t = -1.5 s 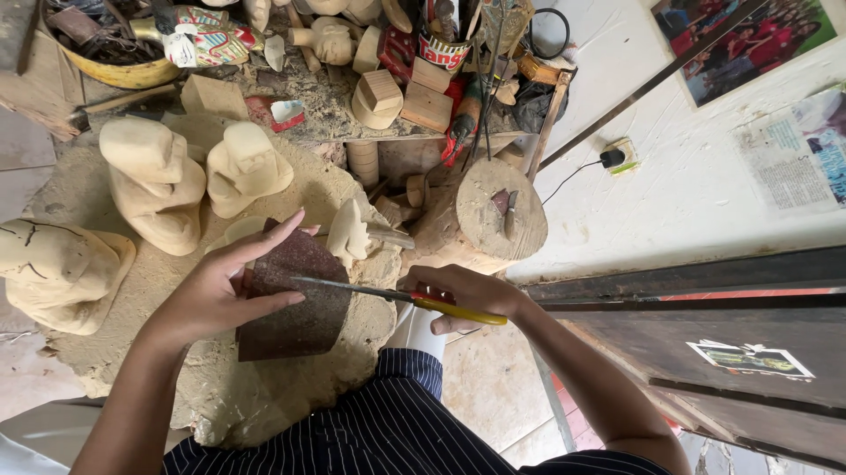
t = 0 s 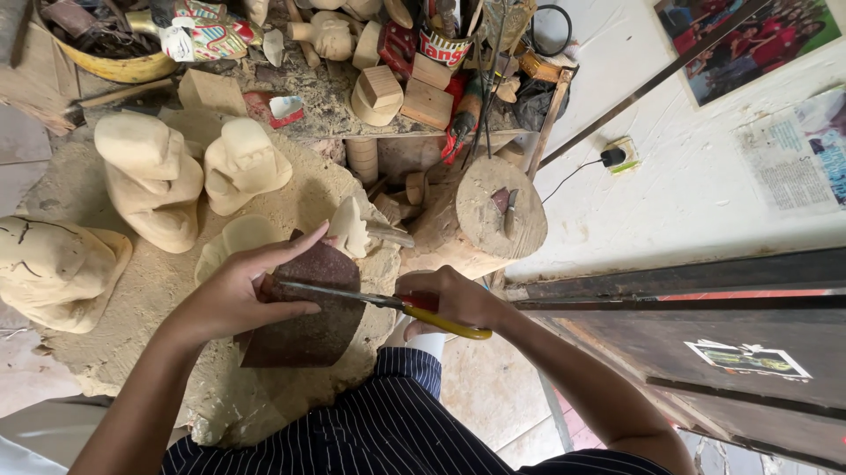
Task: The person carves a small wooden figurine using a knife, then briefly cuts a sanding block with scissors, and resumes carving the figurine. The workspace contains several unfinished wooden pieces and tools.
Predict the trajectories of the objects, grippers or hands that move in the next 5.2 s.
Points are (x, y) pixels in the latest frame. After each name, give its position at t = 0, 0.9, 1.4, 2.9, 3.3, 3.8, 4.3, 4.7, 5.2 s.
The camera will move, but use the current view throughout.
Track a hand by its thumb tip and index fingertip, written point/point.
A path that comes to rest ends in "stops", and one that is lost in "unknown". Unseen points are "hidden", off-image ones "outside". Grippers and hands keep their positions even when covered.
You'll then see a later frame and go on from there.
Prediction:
scissors with red and yellow handles: (394, 303) (390, 308) (396, 305) (319, 114) (300, 100) (315, 105) stops
large dark red sandpaper sheet: (304, 323) (308, 328) (291, 329) (291, 329) (291, 329) (291, 329) (285, 333) (353, 301) (322, 59)
small dark red sandpaper strip: (317, 267) (331, 271) (313, 251) (303, 118) (305, 115) (335, 81) (283, 181) (229, 216) (232, 235)
left hand: (323, 316)/(336, 226) (326, 324)/(339, 236) (317, 313)/(327, 218) (305, 123)/(275, 108) (303, 115)/(280, 103) (332, 85)/(317, 54) (273, 194)/(272, 155) (216, 228)/(193, 182) (222, 251)/(181, 208)
right hand: (403, 339)/(387, 295) (397, 338)/(386, 300) (394, 331)/(397, 304) (325, 121)/(334, 102) (303, 112)/(305, 98) (364, 214)/(345, 192) (309, 356)/(306, 286) (378, 313)/(384, 269) (346, 122)/(376, 88)

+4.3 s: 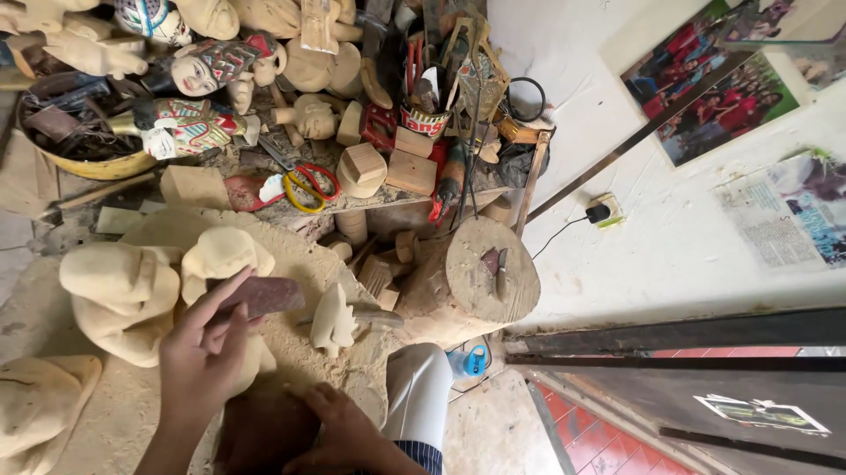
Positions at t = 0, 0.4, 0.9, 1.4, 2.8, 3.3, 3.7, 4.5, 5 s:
large dark red sandpaper sheet: (268, 429) (341, 389) (302, 153) (251, 164) stops
small dark red sandpaper strip: (258, 297) (198, 343) (203, 357) (245, 362) (251, 353) (254, 358) (267, 360) (263, 371) (268, 355)
small pale wooden figurine: (251, 362) (251, 362) (251, 362) (251, 362) (222, 366) (227, 363) (227, 364) (229, 360) (241, 375)
left hand: (247, 312)/(247, 272) (183, 360)/(160, 311) (191, 378)/(148, 336) (216, 392)/(169, 339) (216, 368)/(225, 330) (222, 363)/(228, 331) (222, 363)/(224, 328) (228, 357)/(226, 326) (218, 369)/(213, 337)
right hand: (290, 473)/(288, 386) (365, 413)/(371, 358) (327, 217)/(357, 180) (266, 370)/(271, 360) (269, 377)/(249, 352) (280, 395)/(253, 368) (282, 370)/(276, 348) (280, 381)/(264, 360) (256, 356)/(246, 336)

